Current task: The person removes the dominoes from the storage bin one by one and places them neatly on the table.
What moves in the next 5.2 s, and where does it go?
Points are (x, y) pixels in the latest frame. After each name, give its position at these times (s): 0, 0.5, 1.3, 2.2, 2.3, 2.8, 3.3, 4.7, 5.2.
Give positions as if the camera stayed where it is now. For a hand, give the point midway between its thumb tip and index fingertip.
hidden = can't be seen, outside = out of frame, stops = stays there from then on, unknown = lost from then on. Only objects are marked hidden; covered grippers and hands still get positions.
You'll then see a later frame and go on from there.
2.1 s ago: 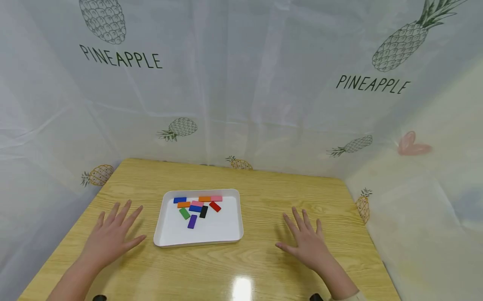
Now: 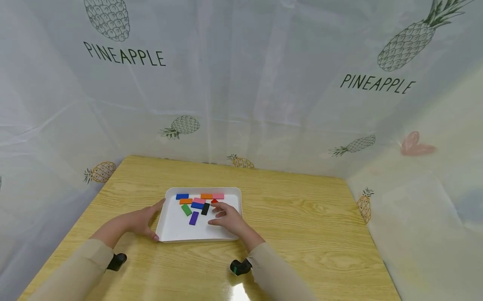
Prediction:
black domino: (205, 209) (205, 209) (205, 211) (207, 217) (206, 219) (213, 222) (230, 222) (258, 219) (257, 221)
right hand: (209, 216) (204, 216) (206, 215) (206, 222) (206, 223) (213, 227) (231, 227) (260, 223) (259, 224)

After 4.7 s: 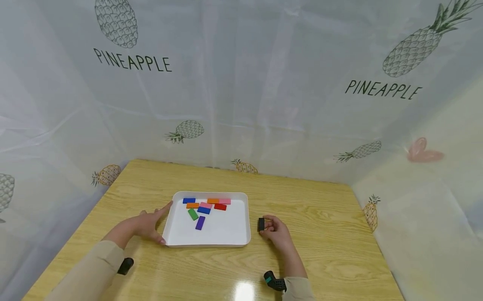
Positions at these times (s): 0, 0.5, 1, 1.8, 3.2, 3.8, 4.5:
right hand: (264, 228) (263, 230) (262, 230) (246, 223) (203, 227) stops

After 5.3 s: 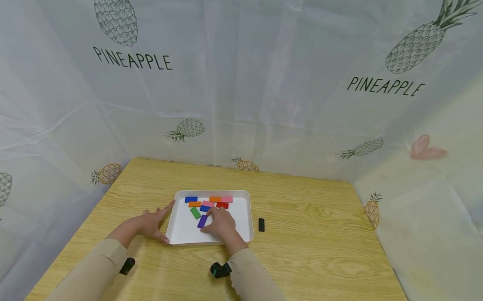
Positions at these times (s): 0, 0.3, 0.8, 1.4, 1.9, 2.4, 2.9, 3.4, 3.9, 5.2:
purple domino: (202, 222) (203, 222) (211, 222) (228, 218) (253, 217) (269, 223) stops
right hand: (203, 227) (204, 228) (211, 226) (229, 222) (255, 221) (272, 227) (274, 229) (274, 229) (273, 230) (273, 225)

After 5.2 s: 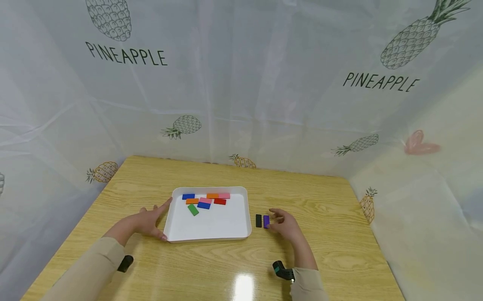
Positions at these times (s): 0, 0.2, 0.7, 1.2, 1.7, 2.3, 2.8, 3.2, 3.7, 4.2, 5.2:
red domino: (220, 201) (220, 201) (220, 201) (220, 201) (220, 201) (218, 203) (217, 211) (219, 219) (220, 221) (222, 218) (241, 215)
right hand: (270, 221) (264, 215) (242, 208) (224, 208) (217, 208) (215, 212) (215, 218) (216, 223) (217, 227) (219, 224) (239, 221)

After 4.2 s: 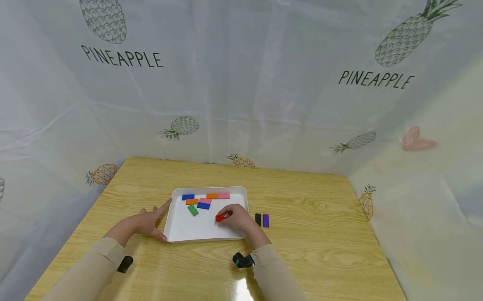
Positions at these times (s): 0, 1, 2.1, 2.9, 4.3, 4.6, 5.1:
red domino: (221, 217) (239, 215) (266, 214) (275, 218) stops
right hand: (218, 224) (237, 221) (269, 214) (276, 221) stops

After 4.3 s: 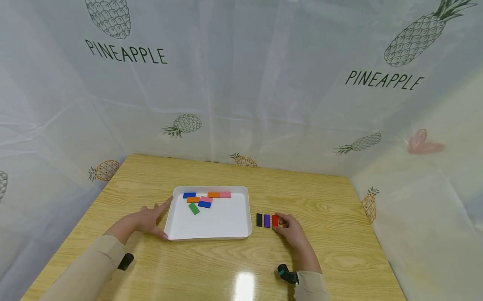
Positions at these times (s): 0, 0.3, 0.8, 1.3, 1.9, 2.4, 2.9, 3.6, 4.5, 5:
pink domino: (225, 195) (225, 195) (225, 195) (225, 195) (225, 195) (225, 195) (225, 195) (225, 195) (225, 199) (226, 208)
right hand: (276, 224) (277, 224) (276, 224) (277, 224) (271, 212) (247, 208) (225, 208) (217, 205) (221, 210) (223, 213)

